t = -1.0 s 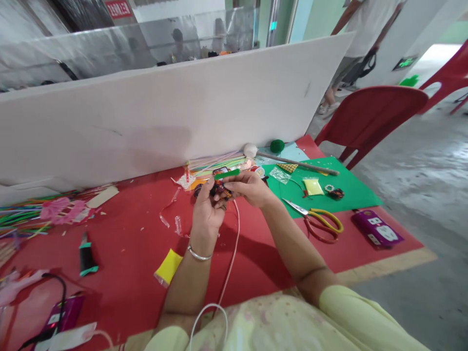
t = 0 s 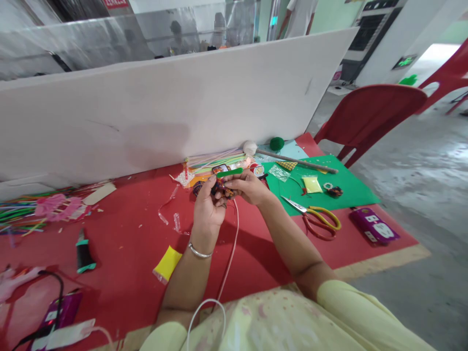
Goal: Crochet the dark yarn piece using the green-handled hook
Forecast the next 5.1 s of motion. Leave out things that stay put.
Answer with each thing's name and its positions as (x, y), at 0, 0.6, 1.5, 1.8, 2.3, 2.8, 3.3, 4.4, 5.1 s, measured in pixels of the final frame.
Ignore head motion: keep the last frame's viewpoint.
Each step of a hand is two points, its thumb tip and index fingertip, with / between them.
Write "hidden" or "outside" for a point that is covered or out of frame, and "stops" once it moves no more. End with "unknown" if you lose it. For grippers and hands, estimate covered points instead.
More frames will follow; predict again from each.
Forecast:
green-handled crochet hook: (230, 173) (231, 174) (233, 175) (234, 175) (235, 176) (251, 182) (246, 192) (257, 200) (257, 200)
dark multicolored crocheted yarn piece: (221, 190) (222, 190) (224, 191) (224, 191) (224, 191) (233, 194) (232, 200) (239, 205) (238, 207)
left hand: (217, 175)/(215, 182) (218, 175)/(216, 181) (219, 176)/(216, 180) (221, 177)/(217, 181) (222, 178)/(220, 184) (227, 182)/(224, 193) (225, 193)/(222, 179) (234, 203)/(226, 190) (236, 205)/(229, 184)
right hand: (225, 184)/(222, 181) (225, 186)/(222, 185) (224, 183)/(224, 183) (224, 182)/(226, 184) (223, 182)/(223, 183) (234, 174)/(238, 184) (244, 183)/(236, 195) (255, 194)/(243, 202) (257, 193)/(246, 202)

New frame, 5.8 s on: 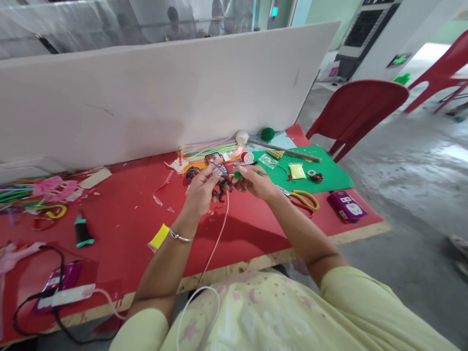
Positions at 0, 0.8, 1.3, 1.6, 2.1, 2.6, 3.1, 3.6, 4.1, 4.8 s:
green-handled crochet hook: (241, 174) (242, 174) (240, 172) (240, 171) (243, 173) (242, 174) (245, 178) (247, 175) (251, 171) (252, 172)
dark multicolored crocheted yarn piece: (223, 187) (228, 183) (234, 183) (234, 181) (229, 183) (228, 183) (234, 187) (235, 187) stops
left hand: (222, 173)/(221, 159) (226, 181)/(217, 156) (224, 181)/(216, 155) (223, 178)/(216, 157) (225, 184)/(218, 157) (222, 181)/(214, 154) (228, 188)/(225, 158) stops
right hand: (239, 167)/(235, 180) (241, 166)/(235, 179) (236, 163)/(229, 176) (230, 167)/(226, 178) (230, 176)/(230, 180) (228, 182)/(231, 173) (234, 187)/(232, 179) (235, 178)/(233, 175) (238, 166)/(238, 176) (241, 167)/(240, 176)

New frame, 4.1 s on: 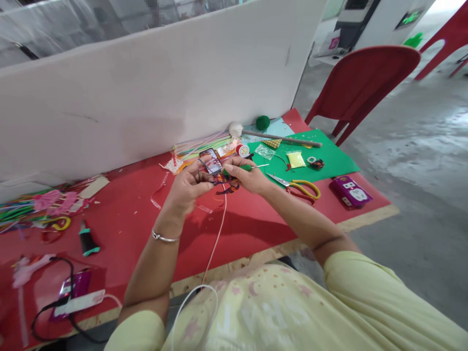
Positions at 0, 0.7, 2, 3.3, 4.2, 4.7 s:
right hand: (224, 165)/(227, 175) (228, 165)/(230, 175) (226, 186)/(228, 176) (227, 176)/(227, 173) (229, 166)/(227, 170) (229, 166)/(227, 171)

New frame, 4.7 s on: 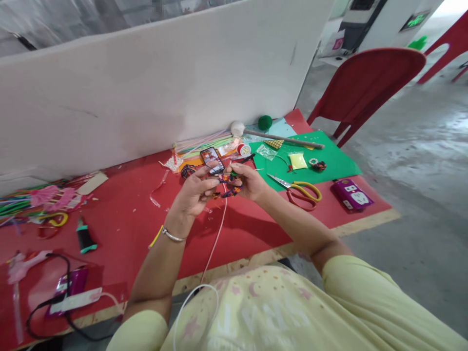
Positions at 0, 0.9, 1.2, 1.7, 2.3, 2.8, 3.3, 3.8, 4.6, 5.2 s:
green-handled crochet hook: (238, 175) (246, 175) (253, 175) (241, 193) (254, 181) (248, 189) (242, 198) (248, 196) (254, 184) (247, 198)
dark multicolored crocheted yarn piece: (227, 188) (233, 187) (224, 179) (218, 185) (228, 190) (228, 189) (222, 188) (220, 197) (226, 196) (227, 189)
left hand: (219, 183)/(218, 164) (223, 186)/(223, 165) (221, 181)/(214, 160) (217, 185)/(218, 168) (218, 190)/(221, 173) (225, 185)/(219, 167) (226, 186)/(219, 165) (220, 193)/(220, 173) (228, 195)/(228, 176) (222, 185)/(218, 170)
right hand: (231, 166)/(229, 171) (239, 170)/(236, 176) (234, 176)/(231, 180) (227, 195)/(225, 188) (237, 180)/(233, 188) (231, 185)/(231, 191) (228, 199)/(226, 187) (233, 203)/(228, 191) (241, 178)/(238, 188) (234, 192)/(230, 197)

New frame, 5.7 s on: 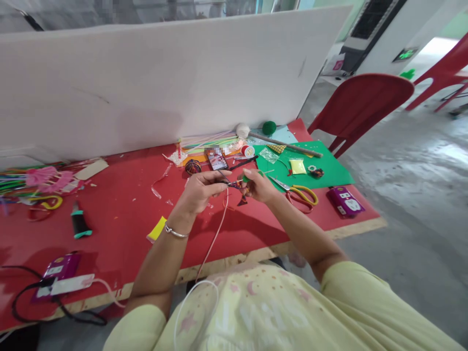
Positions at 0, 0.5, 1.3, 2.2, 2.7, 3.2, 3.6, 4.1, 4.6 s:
green-handled crochet hook: (252, 177) (255, 176) (246, 196) (255, 181) (244, 193) (245, 194) (251, 195) (255, 195) (246, 196)
dark multicolored crocheted yarn piece: (240, 188) (241, 185) (227, 185) (239, 195) (230, 177) (228, 194) (225, 191) (230, 191) (229, 184)
left hand: (228, 187)/(231, 174) (226, 185)/(228, 171) (228, 180)/(228, 168) (234, 184)/(236, 172) (233, 178)/(229, 167) (222, 185)/(224, 171) (224, 185)/(225, 170) (229, 185)/(230, 170) (230, 183)/(227, 161)
right hand: (243, 168)/(242, 182) (242, 172)/(240, 185) (231, 197)/(231, 184) (252, 174)/(241, 187) (235, 189)/(233, 183) (233, 197)/(229, 185) (238, 196)/(235, 186) (243, 196)/(239, 188) (237, 200)/(232, 188)

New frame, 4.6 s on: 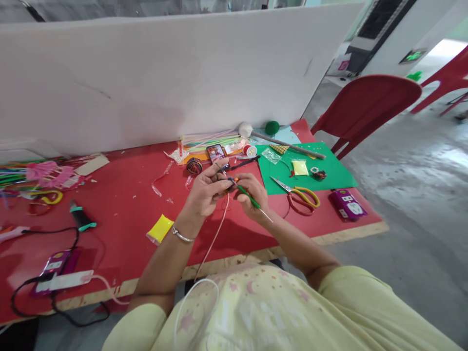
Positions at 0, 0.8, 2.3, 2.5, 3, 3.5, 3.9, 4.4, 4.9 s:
green-handled crochet hook: (249, 197) (246, 198) (261, 191) (254, 190) (245, 196) (259, 192) (270, 187) (258, 186) (253, 189)
left hand: (233, 184)/(229, 161) (230, 183)/(226, 162) (232, 183)/(230, 162) (237, 181)/(231, 160) (232, 180)/(227, 162) (228, 187)/(230, 169) (228, 190)/(235, 175) (236, 181)/(234, 162) (231, 187)/(231, 171)
right hand: (239, 202)/(234, 188) (232, 201)/(231, 186) (252, 187)/(237, 189) (248, 182)/(238, 187) (237, 187)/(234, 183) (245, 196)/(237, 186) (255, 191)/(247, 192) (251, 177)/(240, 186) (246, 182)/(234, 188)

